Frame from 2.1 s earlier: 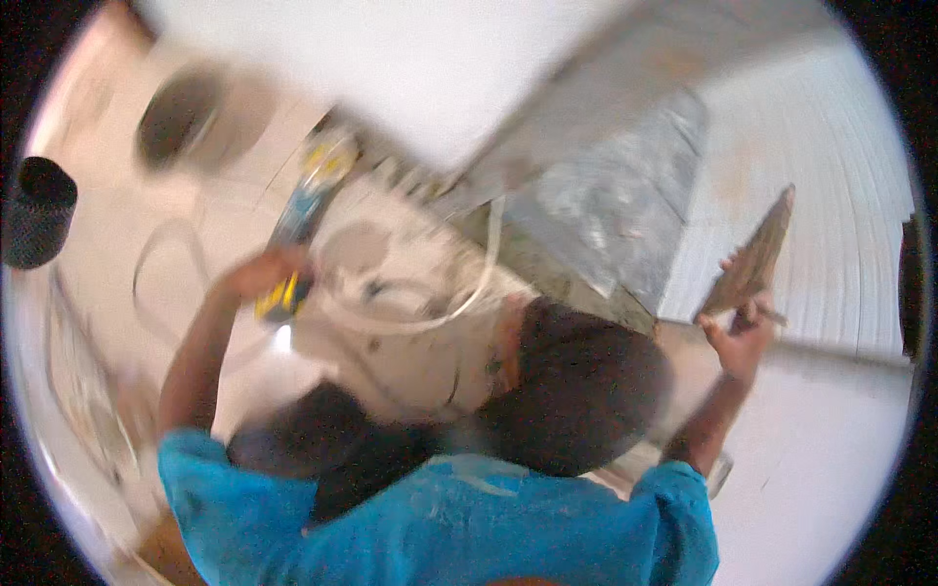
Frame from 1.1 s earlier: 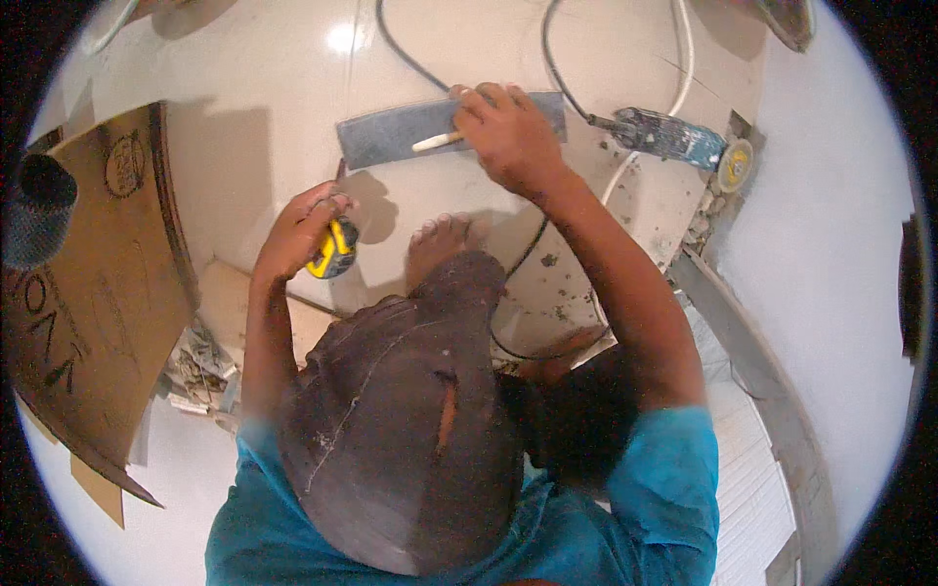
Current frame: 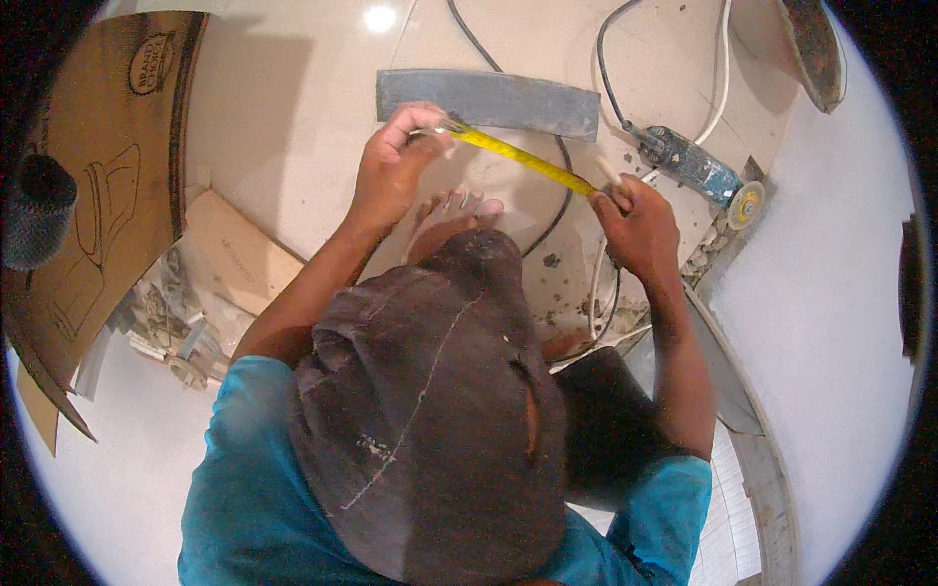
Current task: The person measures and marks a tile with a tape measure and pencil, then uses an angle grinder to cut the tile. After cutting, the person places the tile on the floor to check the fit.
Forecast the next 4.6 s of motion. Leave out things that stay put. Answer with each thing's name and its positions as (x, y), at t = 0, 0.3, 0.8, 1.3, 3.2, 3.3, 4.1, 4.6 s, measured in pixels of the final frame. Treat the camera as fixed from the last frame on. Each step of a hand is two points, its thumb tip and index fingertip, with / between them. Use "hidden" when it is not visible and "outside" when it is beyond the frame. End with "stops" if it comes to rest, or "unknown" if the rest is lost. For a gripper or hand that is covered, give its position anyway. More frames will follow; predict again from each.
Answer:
long gray tile strip: (490, 100) (490, 98) (494, 99) (463, 105) (401, 150) stops
yellow and black tape measure: (619, 205) (631, 180) (605, 159) (581, 161) (599, 138) (579, 146) (560, 148) (546, 135)
wooden pencil: (619, 185) (641, 163) (615, 144) (589, 145) (584, 111) (561, 120) (540, 123) (542, 122)
white pencil cap: (607, 170) (635, 150) (608, 128) (581, 130) (569, 96) (546, 105) (518, 117) (529, 109)
left hand: (459, 149)/(451, 131) (431, 128)/(356, 62) (419, 125)/(347, 66) (390, 135)/(348, 123) (375, 83)/(383, 71) (355, 105)/(363, 93) (300, 156)/(312, 139) (320, 140)/(351, 135)
right hand: (590, 191)/(608, 183) (614, 173)/(629, 170) (592, 142)/(604, 151) (571, 154)/(583, 165) (582, 125)/(589, 115) (563, 133)/(569, 125) (535, 136)/(548, 132) (520, 133)/(539, 136)

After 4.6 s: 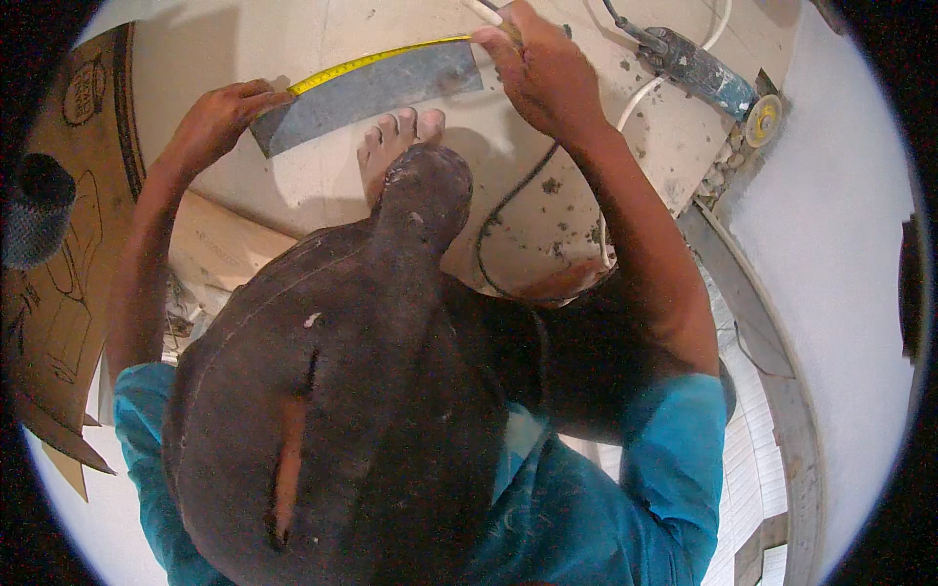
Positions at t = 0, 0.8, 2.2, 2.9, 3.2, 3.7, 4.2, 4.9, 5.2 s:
yellow and black tape measure: (520, 47) (507, 59) (540, 53) (505, 65) (505, 65) (505, 65) (505, 65) (484, 71) (490, 91)
wooden pencil: (509, 28) (545, 152) (528, 85) (464, 102) (463, 97) (452, 96) (450, 94) (497, 98) (496, 93)
white pencil cap: (485, 12) (460, 172) stops
left hand: (251, 110)/(285, 94) (260, 114)/(289, 99) (255, 121)/(289, 106) (257, 123)/(298, 106) (256, 123)/(301, 105) (254, 124)/(301, 107) (259, 125)/(301, 109) (253, 124)/(288, 97) (246, 156)/(254, 137)
right hand: (481, 45)/(507, 46) (486, 150)/(486, 132) (520, 59)/(523, 25) (414, 98)/(421, 75) (423, 106)/(429, 79) (429, 96)/(433, 70) (428, 94)/(432, 69) (473, 70)/(471, 41) (472, 109)/(470, 65)

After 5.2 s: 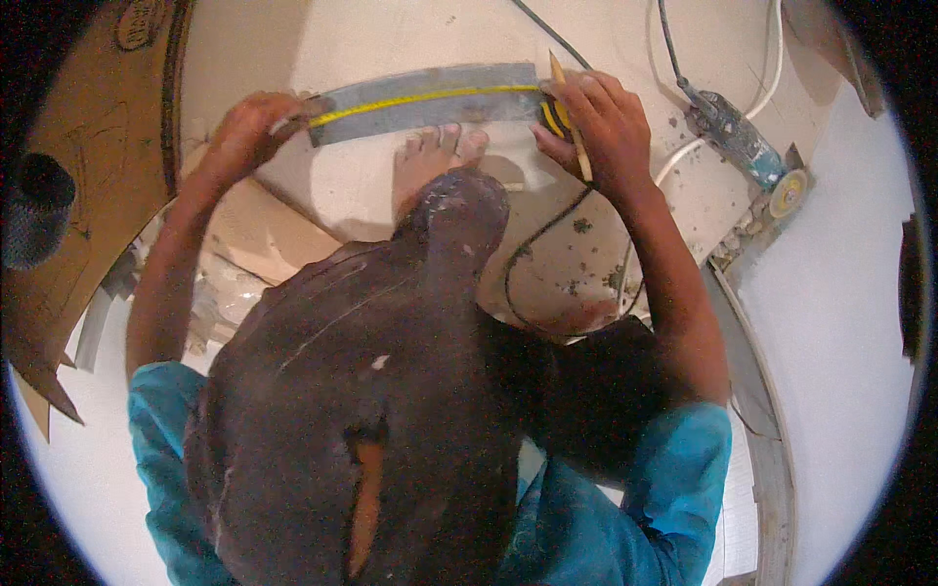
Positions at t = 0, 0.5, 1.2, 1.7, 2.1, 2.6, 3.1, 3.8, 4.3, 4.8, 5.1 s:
yellow and black tape measure: (564, 114) (574, 145) (576, 124) (567, 130) (573, 135) (577, 134) (577, 134) (577, 134) (563, 132) (613, 129) (615, 121)
wooden pencil: (570, 117) (581, 148) (551, 165) (552, 139) (556, 172) (541, 162) (541, 161) (546, 164) (583, 127) (668, 148) (687, 183)
white pencil cap: (514, 186) (514, 186) (514, 186) (514, 186) (514, 186) (514, 186) (514, 186) (514, 186) (514, 186) (586, 162) (637, 148)
left hand: (297, 121)/(311, 103) (310, 148)/(320, 138) (302, 139)/(320, 123) (311, 140)/(326, 129) (311, 140)/(328, 128) (310, 141)/(327, 129) (310, 141)/(328, 128) (310, 141)/(325, 129) (371, 107)/(388, 88) (551, 185)/(567, 167) (649, 158)/(666, 150)
right hand: (544, 127)/(553, 85) (557, 157)/(567, 119) (526, 149)/(515, 130) (543, 145)/(538, 123) (538, 157)/(536, 143) (520, 156)/(534, 148) (519, 158)/(537, 149) (522, 160)/(533, 141) (552, 150)/(566, 116) (645, 149)/(672, 131) (685, 212)/(693, 210)

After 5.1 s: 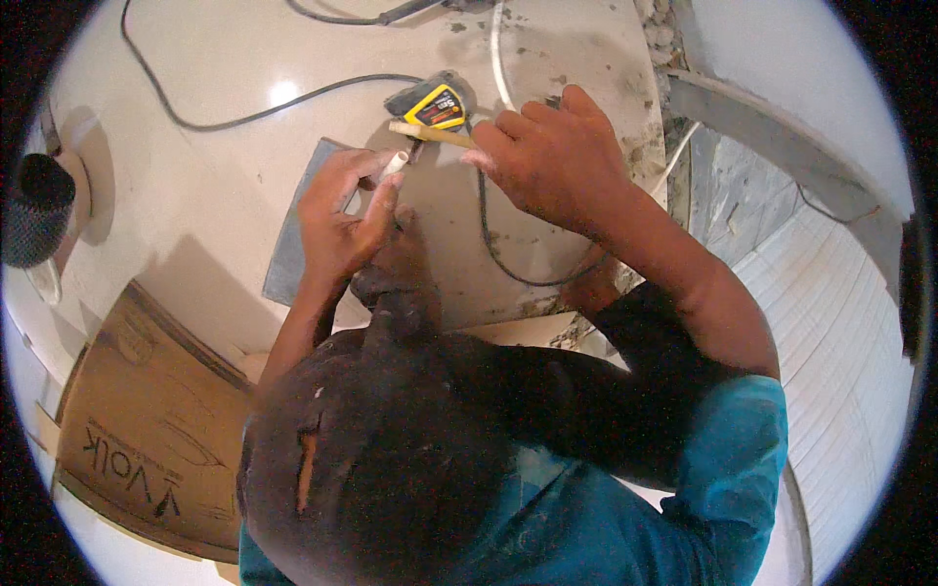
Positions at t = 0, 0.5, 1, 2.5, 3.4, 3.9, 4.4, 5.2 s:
wooden pencil: (451, 138) (514, 137) (612, 198) (774, 271) (662, 237) (731, 206) (738, 222) (735, 217)
white pencil cap: (394, 166) (439, 130) (561, 180) (766, 275) (663, 245) (706, 232) (711, 236) (716, 232)
small gray tile piece: hidden hidden hidden hidden (618, 257) (671, 214) (717, 244) (699, 214)
left hand: (391, 178)/(389, 158) (444, 135)/(452, 115) (569, 169)/(597, 143) (621, 224)/(613, 191) (590, 303)/(580, 253) (620, 235)/(599, 207) (721, 250)/(692, 207) (605, 189)/(603, 167)
right hand: (479, 163)/(494, 144) (543, 160)/(549, 149) (641, 227)/(641, 219) (766, 273)/(769, 262) (642, 291)/(623, 234) (713, 209)/(731, 200) (733, 230)/(740, 221) (716, 217)/(720, 204)

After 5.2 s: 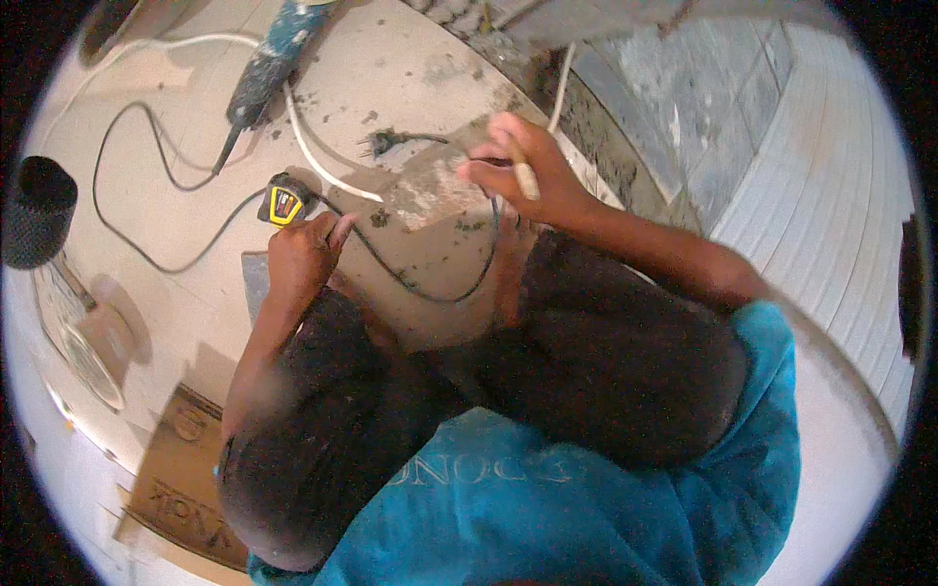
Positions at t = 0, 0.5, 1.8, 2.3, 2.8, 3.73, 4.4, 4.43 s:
wooden pencil: (514, 152) (324, 174) (296, 185) (299, 183) (257, 277) (224, 327) (224, 337) (224, 337)
white pencil cap: (528, 182) (399, 185) (314, 206) (320, 198) (294, 304) (244, 316) (243, 325) (243, 325)
small gray tile piece: (437, 190) (343, 219) (371, 258) (317, 308) (267, 314) (271, 302) stops
left hand: (337, 233)/(331, 215) (236, 361)/(286, 203) (295, 319)/(340, 260) (246, 403)/(264, 309) (269, 340)/(222, 335) (271, 329)/(225, 327) stops
right hand: (467, 176)/(481, 154) (321, 207)/(346, 167) (283, 177)/(296, 162) (275, 175)/(287, 152) (257, 263)/(247, 252) (231, 320)/(220, 314) (238, 328)/(226, 327) (239, 329)/(227, 328)

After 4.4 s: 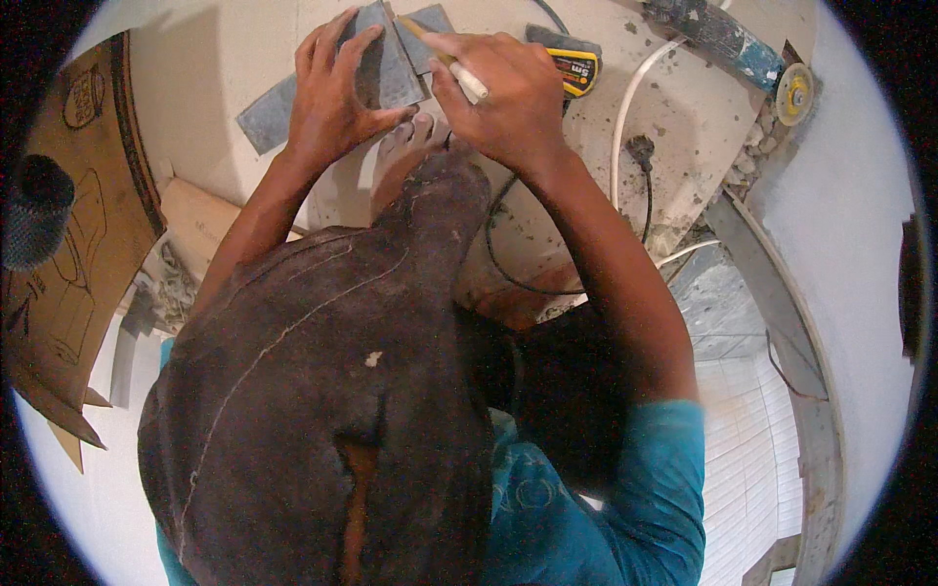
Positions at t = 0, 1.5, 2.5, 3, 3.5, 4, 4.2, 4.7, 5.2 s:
long gray tile strip: (346, 76) (346, 76) (346, 76) (346, 76) (357, 56) (283, 12) outside (758, 111) (756, 84)
wooden pencil: (437, 53) (484, 117) (600, 31) (249, 35) outside stops
white pencil cap: (471, 84) (486, 102) (513, 30) (257, 1) hidden hidden hidden hidden hidden
small gray tile piece: (381, 60) outside stops
blue angle grinder: (725, 42) (725, 42) (725, 42) (725, 42) (734, 50) (744, 304) (692, 354) (664, 353) (675, 337)
left hand: (406, 104)/(384, 24) (439, 111)/(463, 76) (478, 41)/(491, 17) (257, 12)/outside (349, 77)/outside (319, 52)/outside unknown
right hand: (440, 68)/(436, 44) (484, 116)/(496, 108) (714, 19)/(706, 23) (758, 43)/(725, 42) (718, 16)/(732, 14) (750, 350)/(789, 304) (692, 388)/(723, 358) (672, 370)/(695, 349) (690, 352)/(709, 330)

